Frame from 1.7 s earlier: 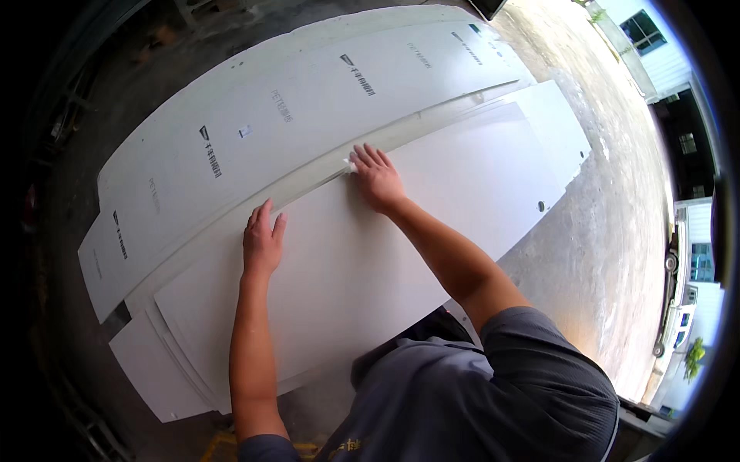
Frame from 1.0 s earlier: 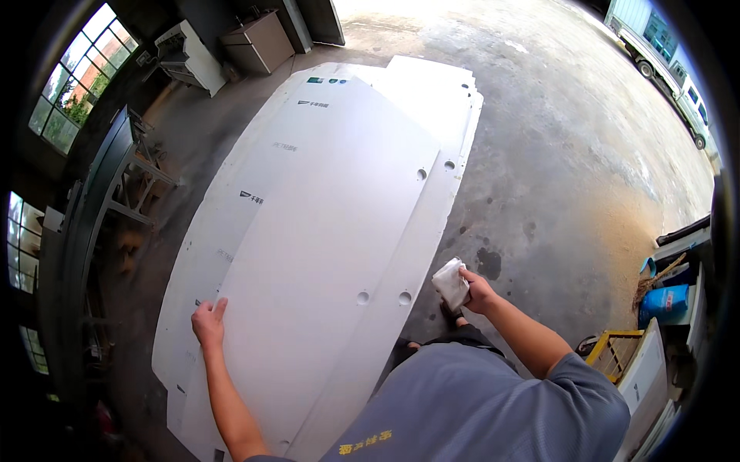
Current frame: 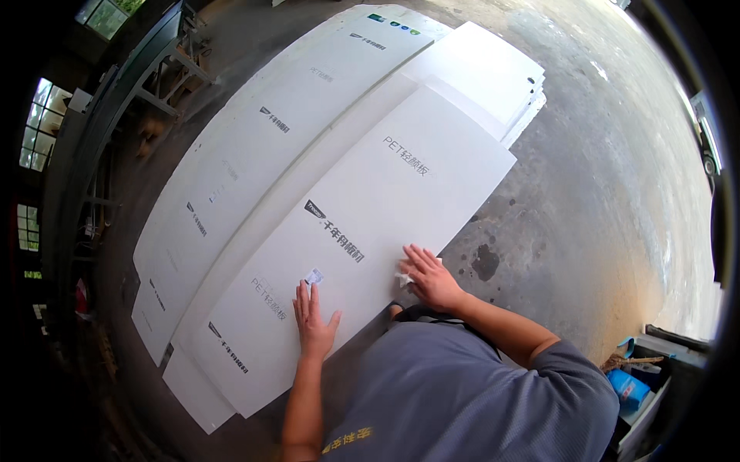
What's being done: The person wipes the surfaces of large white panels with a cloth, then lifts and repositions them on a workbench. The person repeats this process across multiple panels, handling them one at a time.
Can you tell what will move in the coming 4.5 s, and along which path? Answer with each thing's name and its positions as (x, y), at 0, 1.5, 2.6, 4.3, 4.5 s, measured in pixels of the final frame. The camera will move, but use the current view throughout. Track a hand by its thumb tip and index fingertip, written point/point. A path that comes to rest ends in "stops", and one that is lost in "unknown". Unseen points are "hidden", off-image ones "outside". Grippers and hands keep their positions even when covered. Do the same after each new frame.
white wiping cloth: (412, 270) (431, 100) (331, 181) (201, 349) (227, 379)
white printed panel: (353, 237) (386, 279) (386, 279) (386, 279) (346, 235)
left hand: (337, 313)/(312, 284) (321, 236)/(302, 212) (308, 260)/(282, 240) (278, 403)/(280, 399) (274, 425)/(269, 406)
right hand: (410, 286)/(402, 264) (409, 108)/(431, 87) (311, 198)/(311, 162) (216, 370)/(199, 355) (237, 390)/(218, 379)

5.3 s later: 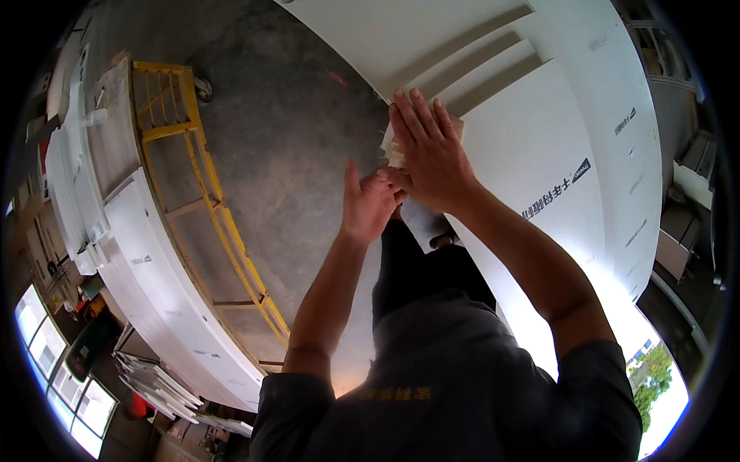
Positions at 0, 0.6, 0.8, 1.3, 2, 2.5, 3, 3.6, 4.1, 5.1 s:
white wiping cloth: (419, 139) (444, 180) (420, 175) (503, 327) (510, 378) (519, 359) hidden hidden hidden (197, 259)
white printed panel: (555, 231) (542, 248) (518, 251) (486, 230) (486, 194) (477, 185) (523, 192) (353, 166) (244, 255) (265, 270)
left hand: (343, 161)/(406, 155) (340, 149)/(401, 157) (323, 147)/(379, 144) (420, 207)/(431, 211) (484, 269)/(480, 264) (464, 266)/(466, 258) (459, 296)/(461, 275) (284, 361)/(277, 346) (267, 385)/(262, 376) (284, 393)/(281, 389)
right hand: (396, 144)/(415, 87) (404, 210)/(420, 161) (394, 207)/(401, 165) (488, 333)/(504, 315) (513, 377)/(511, 373) (532, 355)/(526, 353) (556, 296)/(547, 290) (400, 264)/(391, 255) (207, 240)/(213, 235) (177, 259)/(180, 253)

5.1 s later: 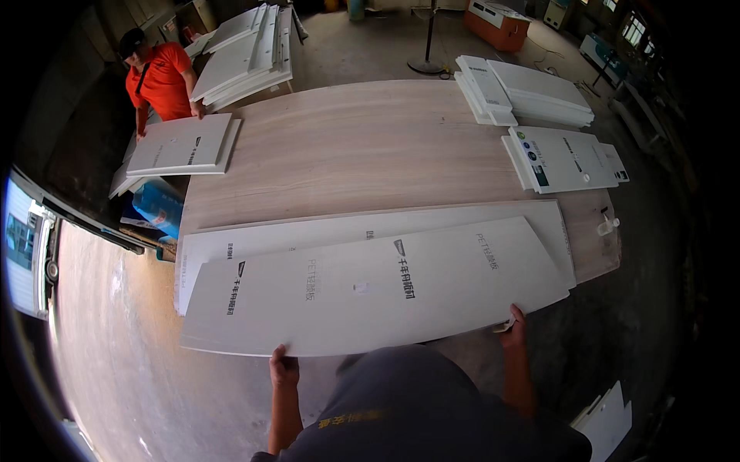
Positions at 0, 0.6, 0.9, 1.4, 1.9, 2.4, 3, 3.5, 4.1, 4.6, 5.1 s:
white wiping cloth: (504, 327) (497, 338) (490, 366) (456, 448) outside outside outside outside outside outside outside
white printed panel: (372, 289) (367, 290) (364, 309) (399, 340) (474, 432) outside outside outside outside stops
left hand: (282, 347)/(283, 340) (276, 337)/(277, 332) (283, 351)/(285, 344) (265, 333)/(275, 328) (389, 380)/(402, 375) outside outside outside outside outside outside
right hand: (512, 306)/(507, 300) (502, 320)/(499, 313) (501, 350)/(496, 341) (475, 441)/(482, 430) outside outside outside outside outside outside outside

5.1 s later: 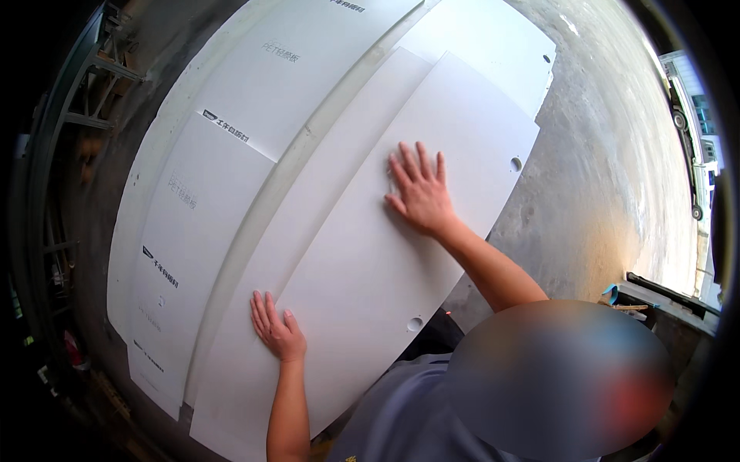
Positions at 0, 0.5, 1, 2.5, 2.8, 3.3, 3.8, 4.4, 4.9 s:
white wiping cloth: (409, 177) (394, 219) (378, 196) (440, 68) (495, 103) (520, 116) (524, 130) (417, 97) (404, 113)
left hand: (287, 311)/(266, 292) (282, 316)/(263, 297) (286, 319)/(267, 300) (281, 318)/(261, 302) (275, 321)/(257, 304) (272, 317)/(253, 300) (269, 318)/(251, 300) (284, 316)/(262, 297) (319, 303)/(286, 286)
right hand: (395, 193)/(402, 157) (420, 221)/(423, 203) (362, 240)/(362, 191) (414, 71)/(446, 54) (473, 103)/(504, 92) (489, 113)/(523, 111) (487, 134)/(522, 125) (388, 132)/(412, 98) (398, 130)/(402, 93)

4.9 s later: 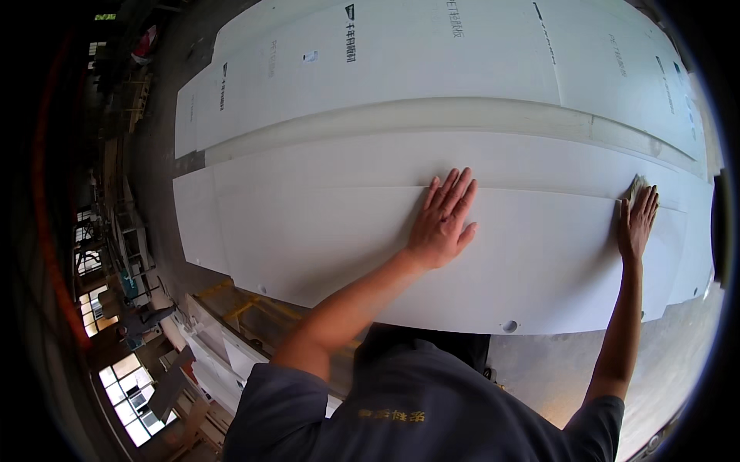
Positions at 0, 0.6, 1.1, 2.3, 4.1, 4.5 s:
white wiping cloth: (638, 196) (307, 176) (295, 168) (271, 278) (389, 297) (395, 294)
white printed panel with hinge holes: (474, 256) (474, 256) (474, 256) (285, 262) (462, 180) (462, 180)
left hand: (472, 227)/(472, 185) (242, 262)/(235, 257) (271, 284)/(278, 289) (246, 279)/(270, 275) (257, 229)/(242, 214) (254, 229)/(239, 213)
right hand: (625, 199)/(649, 186) (306, 198)/(304, 160) (287, 183)/(292, 149) (276, 301)/(261, 271) (373, 313)/(372, 285) (407, 317)/(406, 291)

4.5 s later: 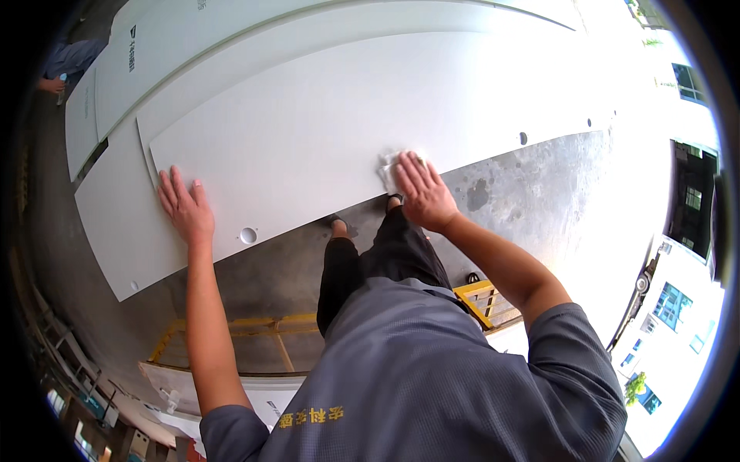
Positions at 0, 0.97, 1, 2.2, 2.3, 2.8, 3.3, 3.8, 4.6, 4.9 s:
white wiping cloth: (399, 171) (519, 133) (532, 131) (569, 170) (567, 177) (536, 145) (574, 138) (538, 103) (525, 56) (541, 66)
white printed panel with hinge holes: (364, 121) (364, 121) (364, 121) (517, 80) (547, 71) (498, 69) (496, 105) stops
left hand: (196, 180)/(172, 166) (441, 58)/(436, 29) (442, 58)/(438, 29) (487, 141)/(507, 112) (490, 69)/(497, 53) (410, 8)/(385, 14) (421, 47)/(420, 24) (421, 48)/(420, 26) (422, 52)/(419, 31) (421, 52)/(416, 31)
right hand: (421, 191)/(412, 158) (505, 142)/(524, 127) (518, 135)/(536, 124) (574, 177)/(568, 166) (574, 183)/(569, 171) (525, 156)/(538, 137) (563, 134)/(580, 139) (531, 113)/(544, 101) (517, 57)/(532, 50) (532, 59)/(551, 61)

